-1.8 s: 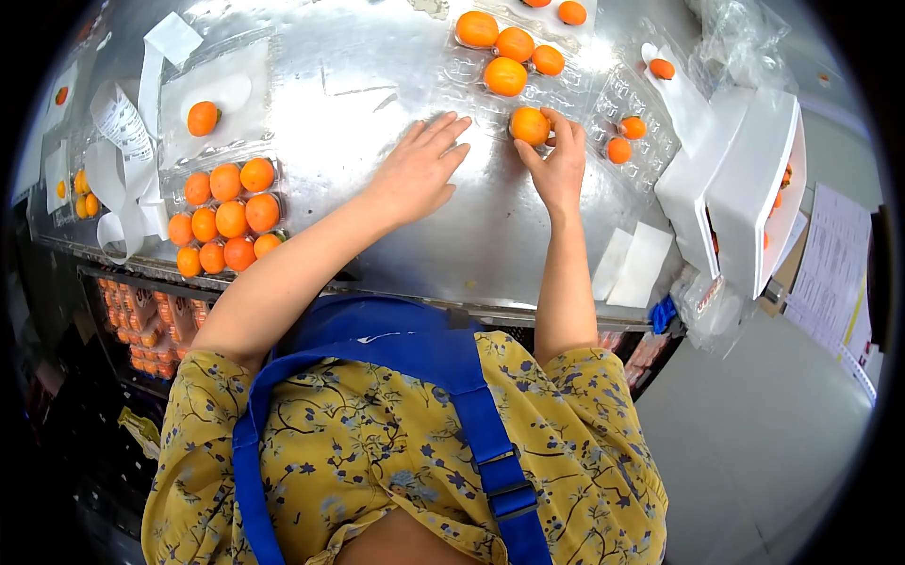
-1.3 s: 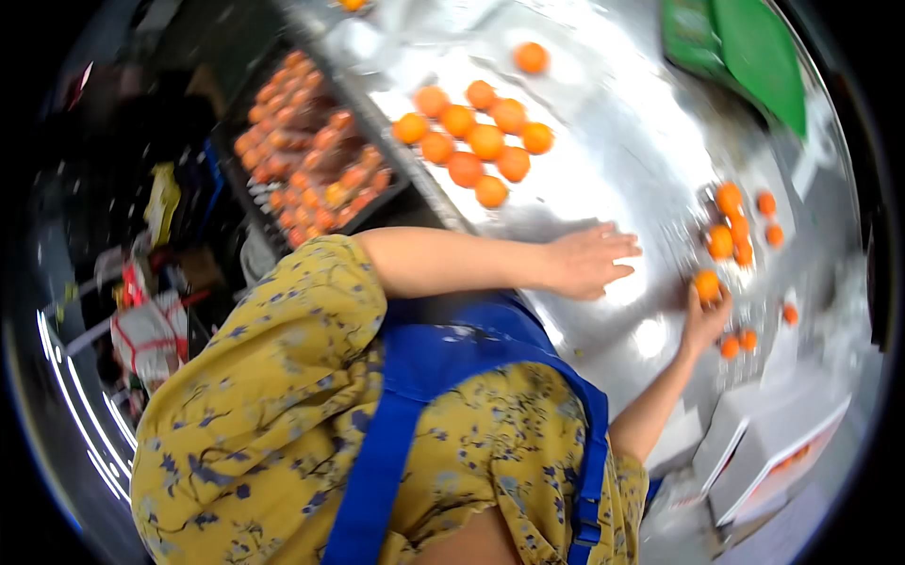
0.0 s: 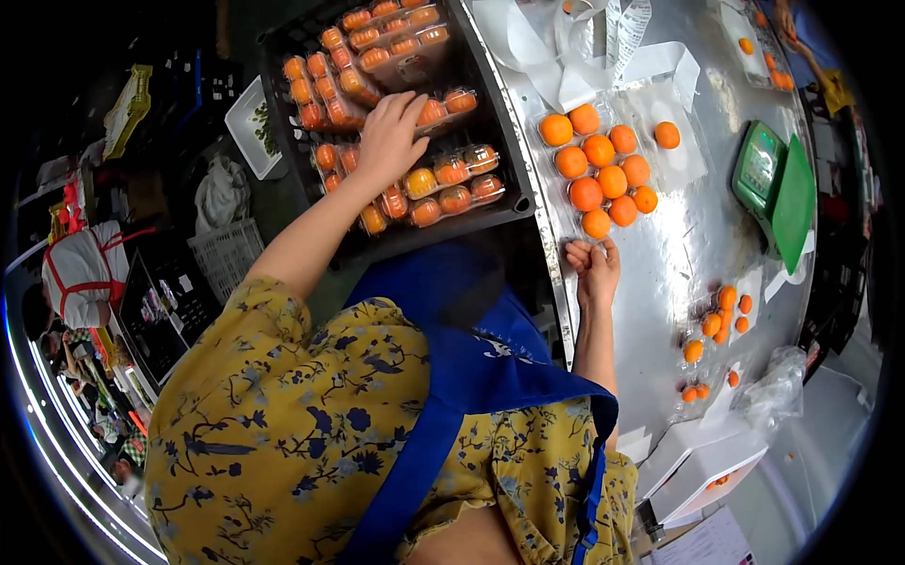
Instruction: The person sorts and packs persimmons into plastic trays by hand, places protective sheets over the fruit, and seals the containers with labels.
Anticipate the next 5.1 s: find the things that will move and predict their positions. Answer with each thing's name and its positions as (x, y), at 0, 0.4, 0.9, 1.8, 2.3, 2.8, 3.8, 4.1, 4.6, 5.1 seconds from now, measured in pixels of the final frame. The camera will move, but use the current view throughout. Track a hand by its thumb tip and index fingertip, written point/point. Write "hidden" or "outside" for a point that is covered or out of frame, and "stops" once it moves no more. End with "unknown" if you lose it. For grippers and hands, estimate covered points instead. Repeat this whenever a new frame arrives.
clear clamshell box of persimmons: (431, 113) (443, 99) (520, 193) (631, 284) (623, 267) (601, 259) (606, 257) (605, 251) (610, 243) (610, 245)
white translucent foam sheet: hidden hidden (520, 190) (628, 274) (623, 260) (597, 252) (606, 252) (609, 247) stops
left hand: (422, 136)/(423, 98) (427, 115)/(431, 85) (469, 222)/(465, 125) (570, 263)/(564, 249) (574, 267)/(570, 257) (586, 233)/(581, 230) (562, 249)/(548, 225) (563, 265)/(567, 259) (571, 264)/(570, 232) (583, 264)/(569, 233)
right hand: (596, 246)/(597, 235) (608, 265)/(614, 253) (603, 295)/(593, 250) (581, 306)/(626, 289) (589, 286)/(620, 268) (624, 295)/(626, 294) (563, 284)/(605, 258) (566, 278)/(601, 250) (577, 272)/(607, 243) (585, 263)/(596, 230)

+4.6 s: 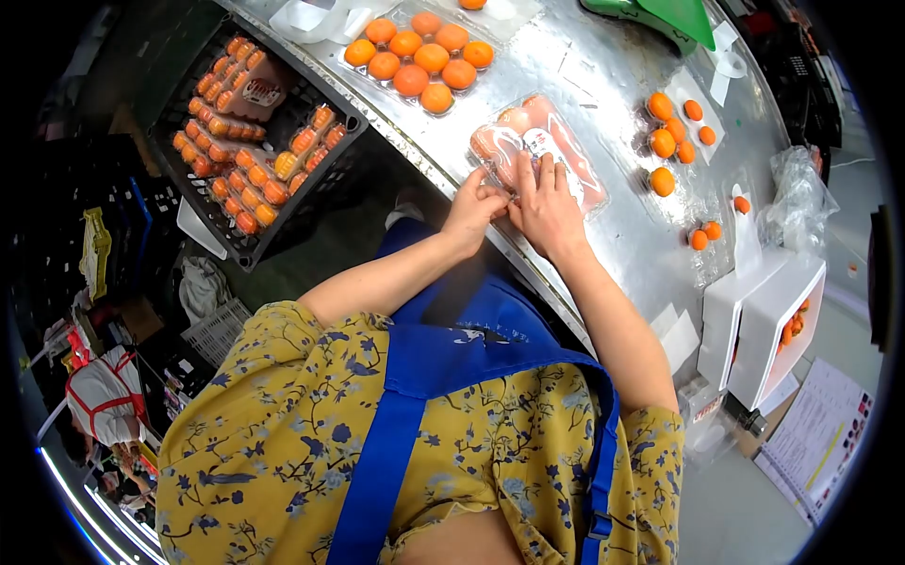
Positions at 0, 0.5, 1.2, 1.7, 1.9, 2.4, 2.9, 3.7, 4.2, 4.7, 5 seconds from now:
clear clamshell box of persimmons: (539, 155) (541, 158) (526, 170) (538, 164) (547, 146) (563, 154) (534, 194) stops
white translucent foam sheet: (542, 151) (545, 154) (525, 138) (553, 148) (553, 148) (581, 140) (604, 86) (603, 101) (594, 96) (574, 89) (574, 89)
left hand: (505, 198)/(492, 168) (517, 190)/(492, 168) (509, 205)/(491, 170) (518, 207)/(505, 175) (517, 205)/(510, 193) (537, 154)/(546, 142) (600, 54)/(607, 51) (584, 131)/(608, 105) (584, 138)/(610, 110) (588, 113)/(608, 88) (529, 103)/(541, 78)
right hand: (515, 202)/(527, 154) (519, 188)/(508, 147) (558, 160)/(542, 117) (614, 100)/(605, 93) (633, 81)/(623, 71) (638, 39)/(631, 33) (696, 71)/(701, 67) (655, 202)/(646, 198) (643, 190)/(632, 185) (643, 203)/(627, 204) (638, 211)/(627, 211)

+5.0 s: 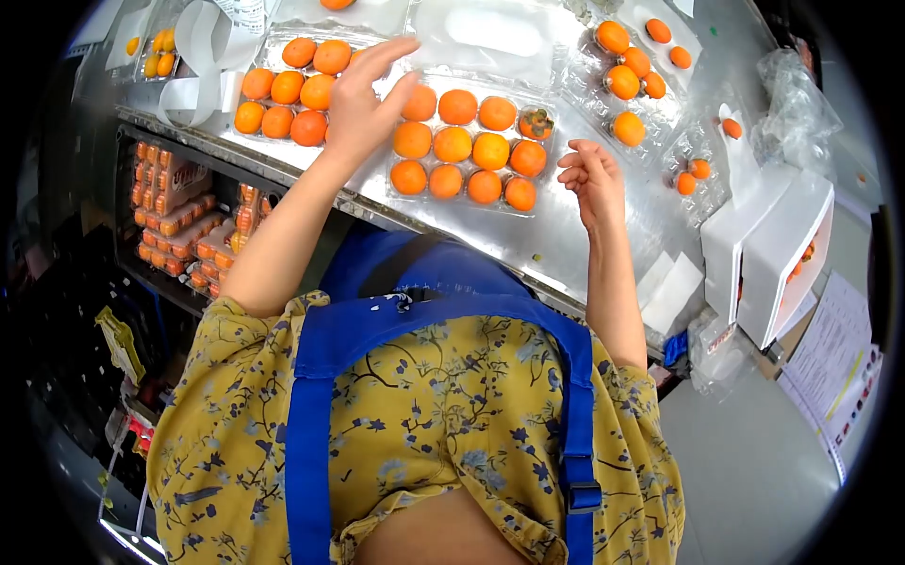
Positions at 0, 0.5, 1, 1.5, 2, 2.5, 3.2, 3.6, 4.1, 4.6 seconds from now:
orange persimmon: (419, 103) (419, 103) (419, 103) (406, 104) (404, 105) (411, 125) (398, 166) (391, 173) (392, 162) (406, 152)
left hand: (412, 79)/(416, 49) (401, 139)/(385, 104) (384, 137)/(376, 104) (386, 168)/(382, 139) (388, 173)/(384, 145) (399, 167)/(382, 104) (414, 195)/(404, 129) (415, 198)/(386, 121) (433, 191)/(380, 123) (439, 173)/(399, 119)
right hand: (581, 145)/(570, 147) (536, 151)/(539, 144) (513, 145)/(521, 130) (409, 116)/(410, 87) (408, 110)/(408, 84) (436, 90)/(413, 104) (410, 191)/(409, 111) (414, 198)/(399, 121) (403, 205)/(404, 118) (405, 170)/(407, 114)

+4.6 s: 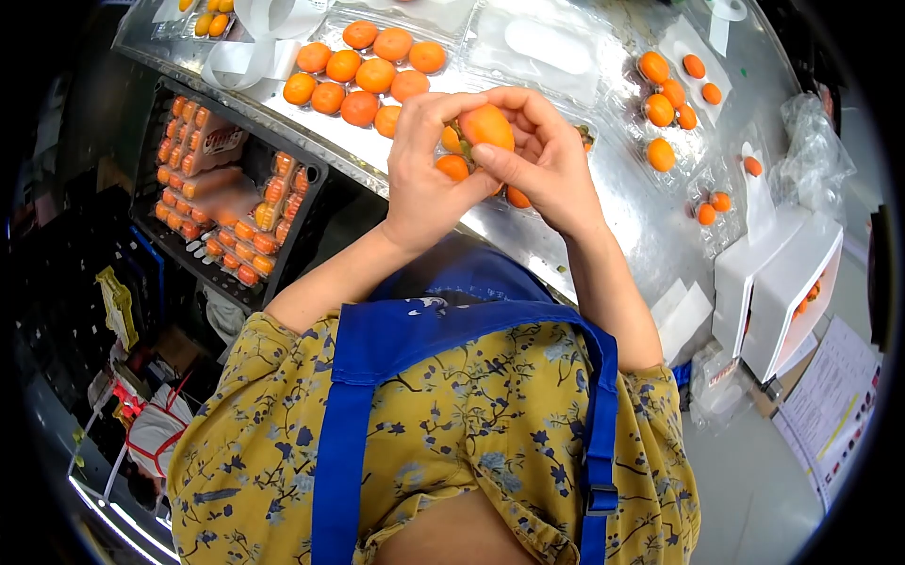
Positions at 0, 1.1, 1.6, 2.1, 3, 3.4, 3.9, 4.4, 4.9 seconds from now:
orange persimmon: (485, 131) (502, 129) (475, 126) (410, 114) (340, 71) (348, 71) (426, 66) (428, 62) (403, 45)
left hand: (502, 164)/(477, 103) (465, 132)/(479, 86) (470, 160)/(458, 60) (426, 148)/(379, 57) (291, 61)/(365, 41) (311, 55)/(378, 48) (347, 46)/(354, 15) (350, 46)/(367, 23) (352, 45)/(360, 21)
right hand: (478, 150)/(482, 101) (500, 166)/(513, 82) (503, 165)/(526, 75) (447, 125)/(440, 83) (375, 104)/(386, 38) (349, 96)/(347, 36) (419, 87)/(432, 46) (421, 82)/(434, 42) (397, 63)/(410, 29)

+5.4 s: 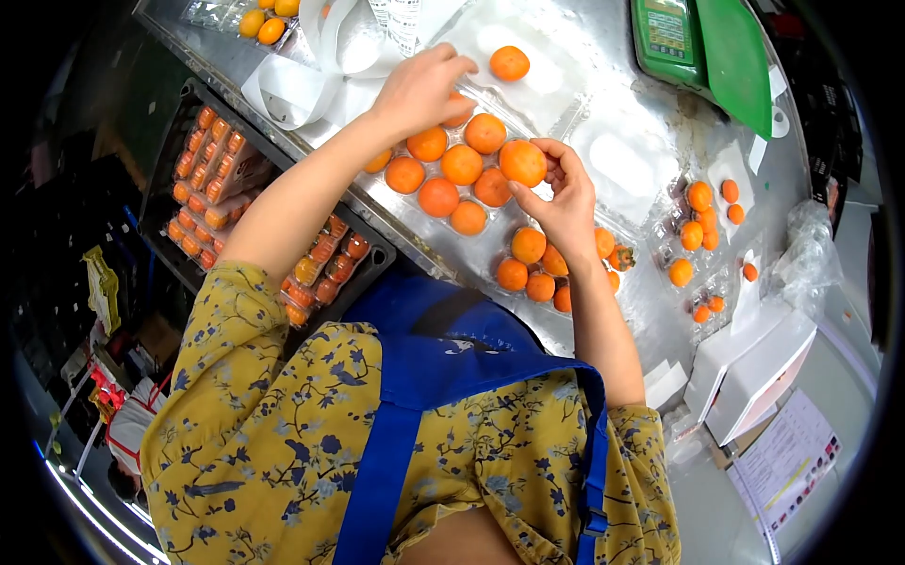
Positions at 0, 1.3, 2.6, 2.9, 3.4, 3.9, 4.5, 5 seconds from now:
clear clamshell box of persimmons: (451, 155) (451, 155) (451, 155) (451, 155) (451, 155) (449, 155) (449, 154) (435, 135)
orange persimmon: (522, 162) (543, 188) (536, 181) (536, 182) (590, 235) (622, 314) (618, 315) (615, 317)
orange persimmon: (509, 64) (426, 68) (417, 86) (414, 87) (416, 86) (409, 82) (412, 85) (394, 77)
left hand: (465, 102)/(473, 70) (394, 57)/(444, 62) (413, 93)/(412, 66) (409, 91)/(413, 66) (403, 73)/(403, 52) (423, 56)/(422, 62) (429, 54)/(430, 63) (402, 43)/(408, 49)
right hand: (514, 185)/(533, 148) (536, 209)/(550, 166) (526, 200)/(545, 157) (527, 201)/(546, 160) (583, 250)/(603, 218) (611, 315)/(630, 309) (603, 286)/(619, 269) (493, 216)/(497, 197)

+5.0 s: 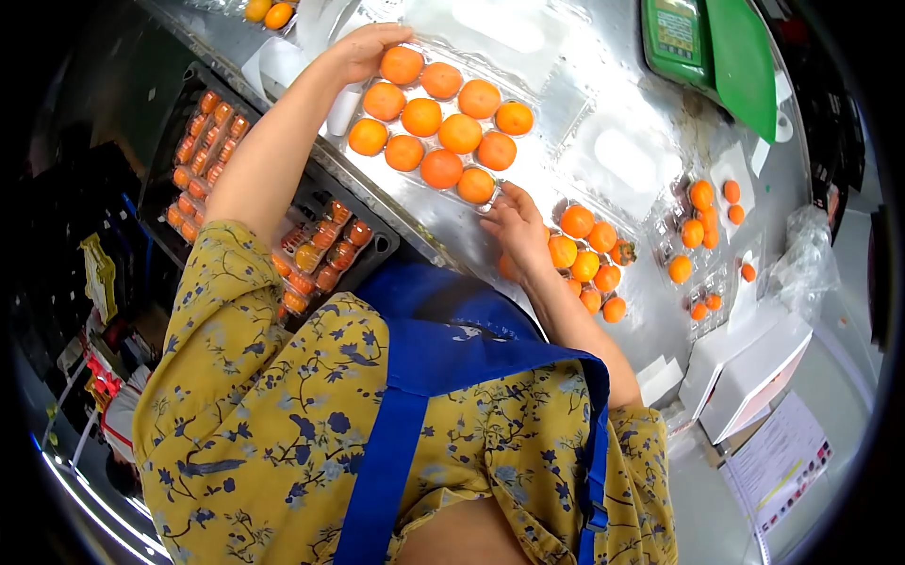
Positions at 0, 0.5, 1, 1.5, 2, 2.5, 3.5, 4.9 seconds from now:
clear clamshell box of persimmons: (441, 123) (438, 122) (542, 79) (759, 78) (756, 70) (743, 64) (731, 64) (749, 64)
orange persimmon: (402, 65) (398, 61) outside (740, 8) (744, 17) (731, 15) hidden hidden
left hand: (412, 31)/(417, 38) (408, 25)/(414, 36) outside outside/(739, 0) (747, 6)/(739, 10) (732, 1)/outside outside outside
right hand: (497, 205)/(501, 187) (490, 204)/(499, 189) (580, 195)/(591, 178) (753, 174)/(758, 169) (757, 148)/(761, 144) (757, 147)/(752, 138) (783, 155)/(771, 152) (770, 142)/(762, 137)

